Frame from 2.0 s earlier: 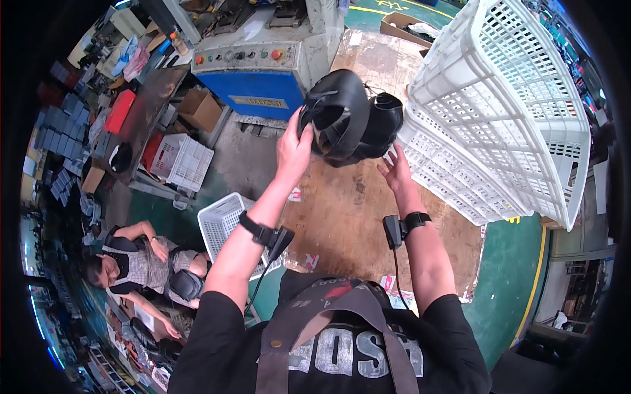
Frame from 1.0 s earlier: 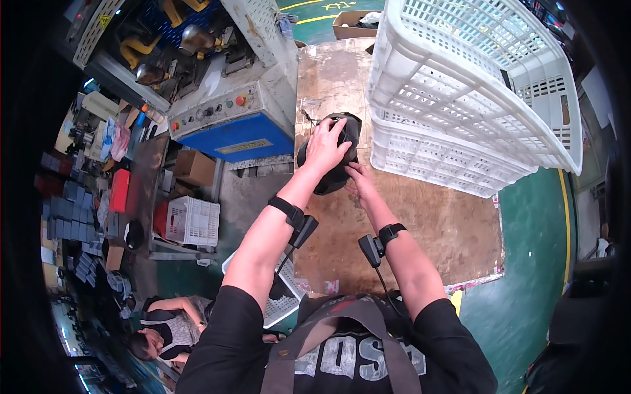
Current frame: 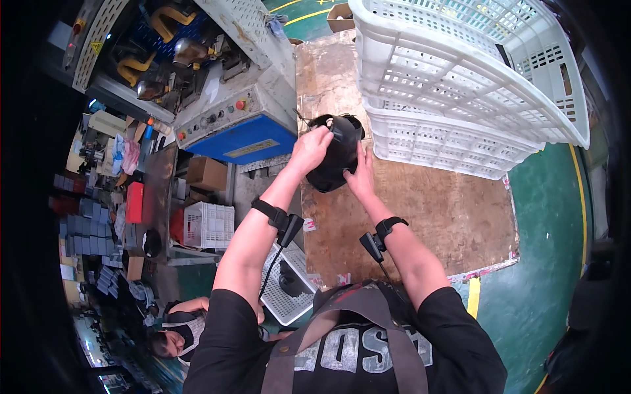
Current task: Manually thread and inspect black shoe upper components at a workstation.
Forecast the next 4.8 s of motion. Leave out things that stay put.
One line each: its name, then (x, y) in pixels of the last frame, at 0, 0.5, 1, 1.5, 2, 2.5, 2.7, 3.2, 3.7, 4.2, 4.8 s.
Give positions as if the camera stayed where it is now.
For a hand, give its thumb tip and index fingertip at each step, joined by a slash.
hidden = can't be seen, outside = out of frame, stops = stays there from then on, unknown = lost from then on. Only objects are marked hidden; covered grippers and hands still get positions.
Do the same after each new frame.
stack of black laced shoe uppers: (328, 175) (328, 175) (328, 175) (328, 175) (347, 157) (334, 154) (329, 156) (320, 149) (315, 158) (332, 187) (344, 247)
black laced shoe upper: (337, 141) (338, 139) (334, 131) (329, 141) (322, 153) (308, 156) (300, 157) (298, 169) (301, 179) (312, 214) (320, 248)
left hand: (331, 135)/(324, 140) (344, 140)/(336, 136) (324, 140)/(320, 116) (318, 162)/(313, 150) (325, 176)/(316, 175) (328, 189)/(317, 189) (309, 175)/(303, 173) (300, 187)/(299, 183) (301, 191)/(304, 185) (316, 234)/(314, 220) (334, 289)/(329, 264)
right hand: (346, 172)/(360, 142) (345, 178)/(351, 152) (345, 173)/(353, 172) (335, 180)/(346, 170) (344, 170)/(340, 170) (342, 172)/(337, 169) (344, 177)/(346, 177) (340, 167)/(338, 173) (337, 182)/(336, 173) (367, 177)/(363, 174) (368, 243)/(361, 232)

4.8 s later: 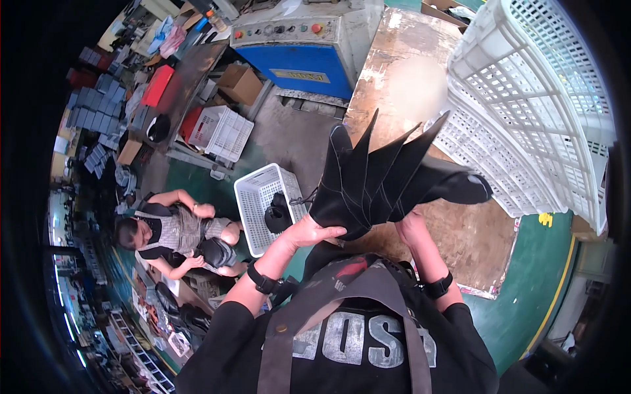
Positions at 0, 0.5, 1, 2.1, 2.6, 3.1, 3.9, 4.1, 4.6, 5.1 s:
stack of black laced shoe uppers: (419, 177) (404, 178) (399, 215) (344, 191) (336, 157) (398, 164) (414, 165) (408, 169) (388, 183) (397, 165)
black laced shoe upper: (347, 187) (332, 187) (352, 219) (309, 200) (335, 191) (358, 194) (350, 211) (340, 219) (300, 223) (322, 217)
left hand: (344, 233)/(349, 206) (336, 235)/(339, 216) (353, 255)/(362, 238) (334, 251)/(329, 247) (338, 244)/(340, 232) (354, 248)/(366, 235) (356, 251)/(362, 235) (352, 250)/(358, 236) (342, 239)/(350, 227) (349, 248)/(354, 229)
right hand: (393, 203)/(390, 191) (386, 226)/(380, 213) (378, 206)/(366, 193) (407, 196)/(404, 185) (396, 184)/(370, 184) (419, 199)/(401, 189) (409, 227)/(404, 197) (398, 238)/(395, 215) (385, 270)/(370, 221) (386, 228)/(386, 216)

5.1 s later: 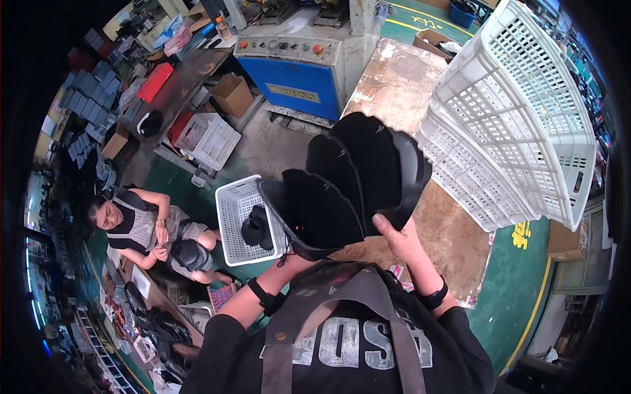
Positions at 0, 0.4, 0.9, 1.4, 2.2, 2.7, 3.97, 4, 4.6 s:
stack of black laced shoe uppers: (383, 172) (397, 166) (463, 179) (447, 203) (394, 186) (347, 188) (347, 176) (350, 175) (354, 173)
black laced shoe upper: (311, 215) (330, 199) (352, 158) (362, 185) hidden hidden hidden hidden hidden
left hand: (332, 250)/(338, 232) (327, 240)/(333, 216) (336, 204)/(345, 192) (349, 221)/(350, 209) (345, 251)/(353, 234) (342, 224)/(344, 210) (290, 239)/(299, 232) (292, 240)/(301, 234) (295, 237)/(304, 228)
right hand: (373, 221)/(373, 212) (402, 188)/(404, 175) (455, 206)/(462, 199) (425, 238)/(435, 225) (384, 231)/(390, 213) (383, 180)/(363, 173) (380, 200)/(387, 178) (381, 200)/(388, 177) (377, 190)/(373, 180)

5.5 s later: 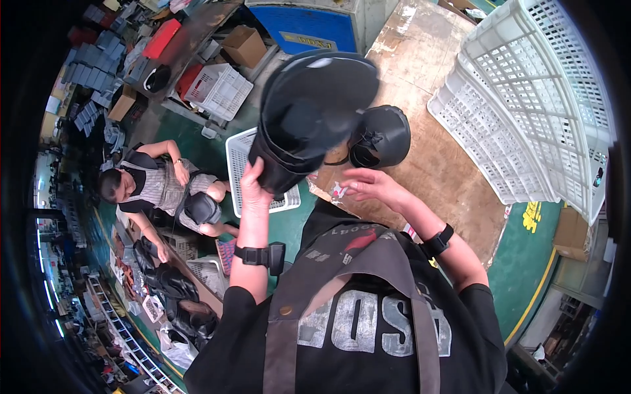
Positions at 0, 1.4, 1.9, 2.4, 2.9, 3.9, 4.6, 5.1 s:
stack of black laced shoe uppers: (311, 113) (291, 236) (264, 252) (242, 286) (238, 303) (198, 307) (150, 308) (163, 285)
black laced shoe upper: (380, 137) (354, 154) (280, 191) (250, 241) (245, 246) (180, 262) (205, 258) (215, 250)
left hand: (259, 158)/(266, 145) (285, 242)/(283, 244) (271, 261)/(265, 258) (248, 285)/(244, 286) (243, 303)/(237, 304) (203, 309)/(197, 311) (143, 300)/(141, 307) (146, 274)/(144, 282)
right hand: (353, 184)/(345, 176) (367, 174)/(375, 160) (298, 200)/(305, 181) (255, 234)/(259, 221) (249, 242)/(252, 231) (184, 258)/(179, 254) (204, 259)/(202, 251) (216, 256)/(214, 247)

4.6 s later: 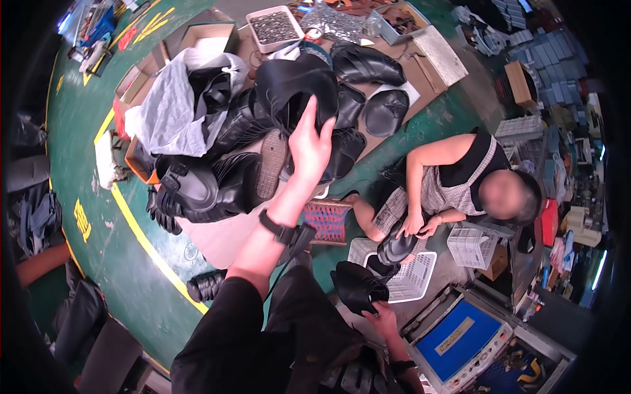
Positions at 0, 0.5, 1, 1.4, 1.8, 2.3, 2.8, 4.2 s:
stack of black laced shoe uppers: (296, 91) (321, 97) (326, 98) stops
black laced shoe upper: (359, 287) (361, 298) (382, 251) (391, 197) (407, 141) (341, 235) (348, 245) (327, 231)
left hand: (331, 121)/(312, 98) (358, 89)/(343, 71) (357, 111)/(345, 86) (335, 141)/(337, 121) (307, 271)/(307, 265) (303, 254)/(304, 248) (297, 260)/(299, 255) (344, 293)/(343, 290)
right hand: (363, 313)/(371, 304) (360, 322)/(368, 316) (384, 282)/(392, 277) (398, 225)/(404, 220) (410, 169)/(414, 164) (345, 250)/(352, 245) (356, 266)/(359, 260) (332, 335)/(334, 332)

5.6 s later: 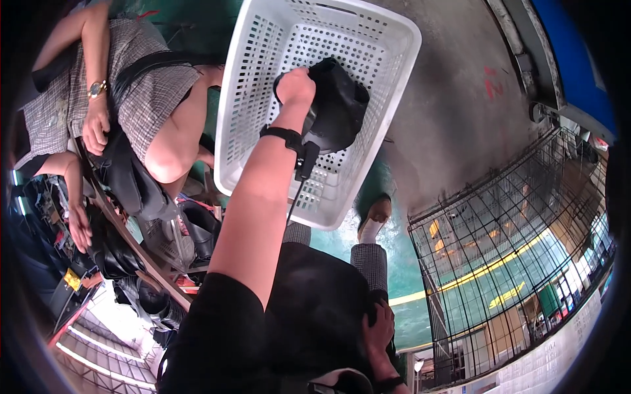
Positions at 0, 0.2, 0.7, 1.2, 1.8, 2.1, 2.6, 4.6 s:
black unlaced shoe uppers: (301, 91) (310, 81) (315, 89) (262, 175) hidden hidden hidden (507, 379)
left hand: (305, 77)/(307, 73) (319, 65)/(317, 66) (327, 77)/(324, 77) (298, 166)/(298, 162) unknown
right hand: (367, 317)/(378, 305) (368, 316)/(379, 305) (365, 317)/(376, 305) (360, 310)/(374, 299) outside outside unknown

